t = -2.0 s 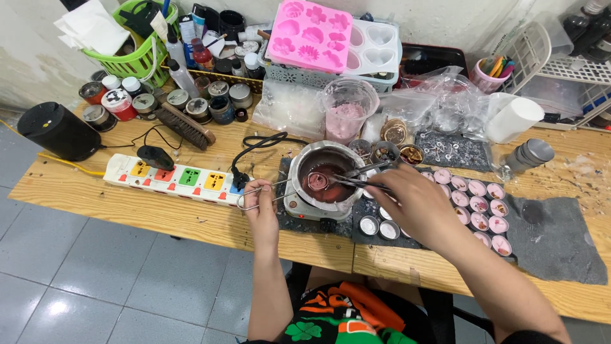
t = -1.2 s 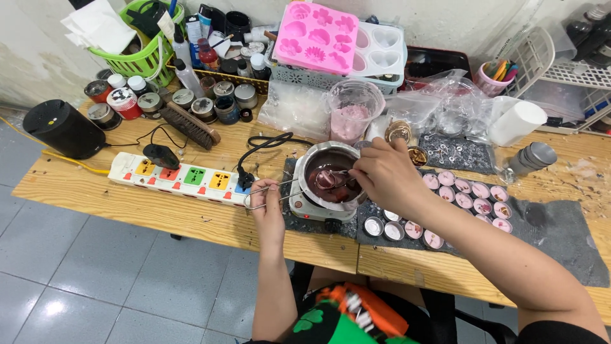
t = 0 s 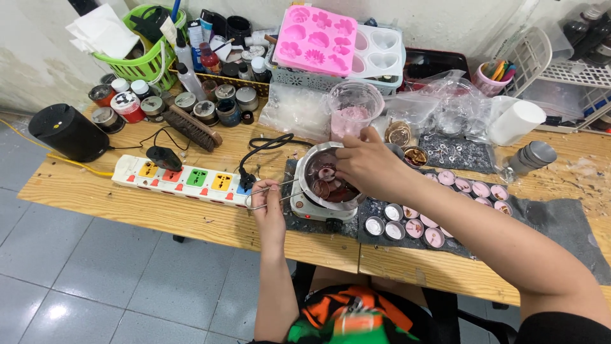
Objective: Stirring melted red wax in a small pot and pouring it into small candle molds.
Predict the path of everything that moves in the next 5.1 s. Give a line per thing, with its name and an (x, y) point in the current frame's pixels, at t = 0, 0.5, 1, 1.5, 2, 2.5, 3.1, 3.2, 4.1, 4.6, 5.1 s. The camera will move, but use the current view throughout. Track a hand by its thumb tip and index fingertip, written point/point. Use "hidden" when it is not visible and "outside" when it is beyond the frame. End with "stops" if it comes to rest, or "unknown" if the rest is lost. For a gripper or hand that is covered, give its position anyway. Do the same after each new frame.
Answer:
metal tweezers: (359, 179) (380, 189) (394, 194) (396, 194) (396, 193) (395, 193) (396, 195) (396, 196) (430, 201) (423, 193) (417, 186)
small aluminium tealight cup: (327, 173) (352, 188) (362, 185) (361, 186) (362, 185) (362, 185) (365, 186) (366, 186) (398, 194) (376, 209) (376, 209)
right hand: (339, 179)/(342, 174) (393, 202)/(398, 199) (399, 201)/(399, 193) (399, 202)/(402, 197) (397, 202)/(402, 196) (399, 204)/(403, 199) (401, 206)/(406, 202) (402, 207)/(406, 202) (437, 201)/(439, 198) (409, 212)/(414, 213) (412, 197)/(416, 191)

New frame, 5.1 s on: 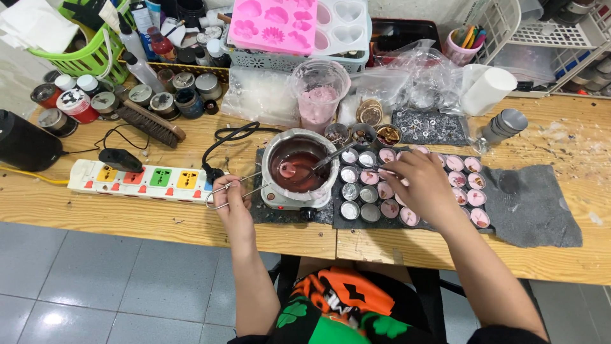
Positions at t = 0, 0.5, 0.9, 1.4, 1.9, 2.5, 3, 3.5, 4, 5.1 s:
metal tweezers: (381, 170) (364, 196) (358, 193) (358, 212) stops
metal spoon: (335, 156) (335, 156) (335, 156) (325, 160) (322, 158) (318, 161) (322, 155) (320, 163) stops
right hand: (382, 179)/(386, 173) (362, 200)/(364, 192) (358, 203)/(362, 192) (336, 154)/(327, 149) (338, 165)/(332, 160) (332, 166)/(328, 162) (338, 160)/(332, 155) (334, 166)/(329, 161) stops

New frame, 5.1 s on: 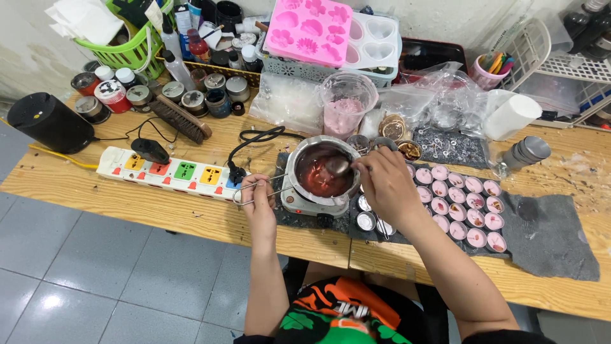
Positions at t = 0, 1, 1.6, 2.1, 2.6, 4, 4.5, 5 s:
metal spoon: (347, 166) (354, 153) (342, 169) (342, 163) (349, 162) (342, 170) (352, 159) (347, 161)
right hand: (360, 167)/(357, 166) (375, 160)/(369, 156) (357, 171)/(353, 166) (355, 175)/(350, 168) (366, 174)/(363, 166) (353, 178)/(349, 171) (365, 169)/(361, 163) (363, 171)/(359, 165)

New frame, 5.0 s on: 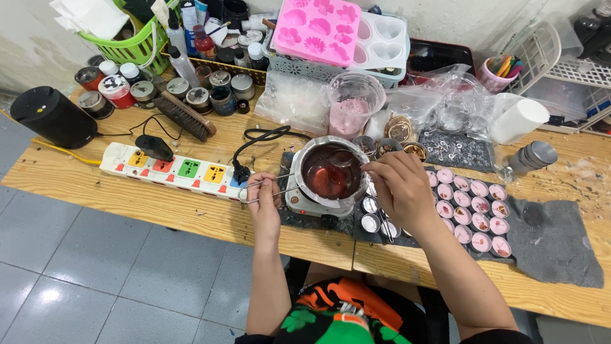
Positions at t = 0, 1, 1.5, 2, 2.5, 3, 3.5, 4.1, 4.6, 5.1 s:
metal spoon: (356, 162) (352, 179) (356, 185) (371, 179) (359, 174) (356, 168) (360, 166) (356, 182) (353, 182) (357, 186)
right hand: (372, 173)/(368, 166) (373, 170)/(365, 171) (387, 179)/(377, 180) (410, 173)/(398, 176) (388, 167)/(379, 168) (372, 183)/(367, 176) (379, 177)/(374, 168) (384, 174)/(372, 176) (386, 183)/(376, 182) (391, 201)/(387, 199)

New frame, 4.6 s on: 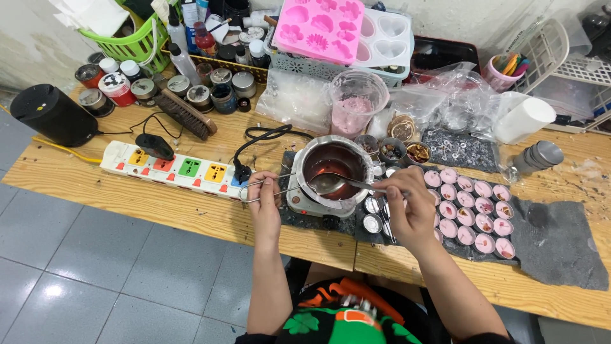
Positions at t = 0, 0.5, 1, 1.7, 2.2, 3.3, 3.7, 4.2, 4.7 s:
metal spoon: (354, 183) (358, 187) (363, 181) (362, 188) (372, 189) (362, 197) (361, 198) (363, 188) (431, 164)
left hand: (269, 179)/(274, 177) (269, 178)/(273, 177) (271, 179)/(273, 176) (272, 179)/(276, 177) (270, 178)/(276, 176) (261, 179)/(267, 179) (261, 179)/(267, 178) stops
right hand: (388, 184)/(378, 183) (393, 204)/(389, 201) (396, 203)/(391, 201) (384, 182)/(376, 184) (408, 182)/(396, 184) (398, 215)/(392, 211) (398, 216)/(391, 214) (406, 189)/(392, 188) (492, 172)/(474, 172)

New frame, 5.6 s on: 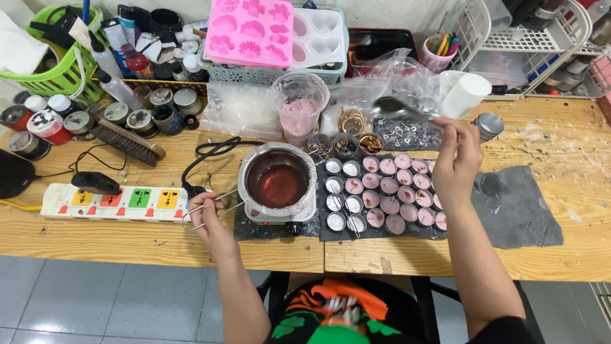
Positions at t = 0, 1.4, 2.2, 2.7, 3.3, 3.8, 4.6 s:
metal tweezers: (348, 216) (374, 180) (373, 165) (375, 165) (386, 152) (288, 178) (380, 209)
metal spoon: (416, 113) (313, 170) stops
pink tealight candle: (353, 186) (353, 186) (353, 186) (354, 187) (331, 168) (274, 187) (274, 187)
right hand: (443, 128)/(433, 123) (387, 189)/(387, 183) (369, 162)/(373, 159) (375, 160)/(376, 158) (394, 142)/(393, 137) (283, 184)/(289, 173) (369, 211)/(373, 202)

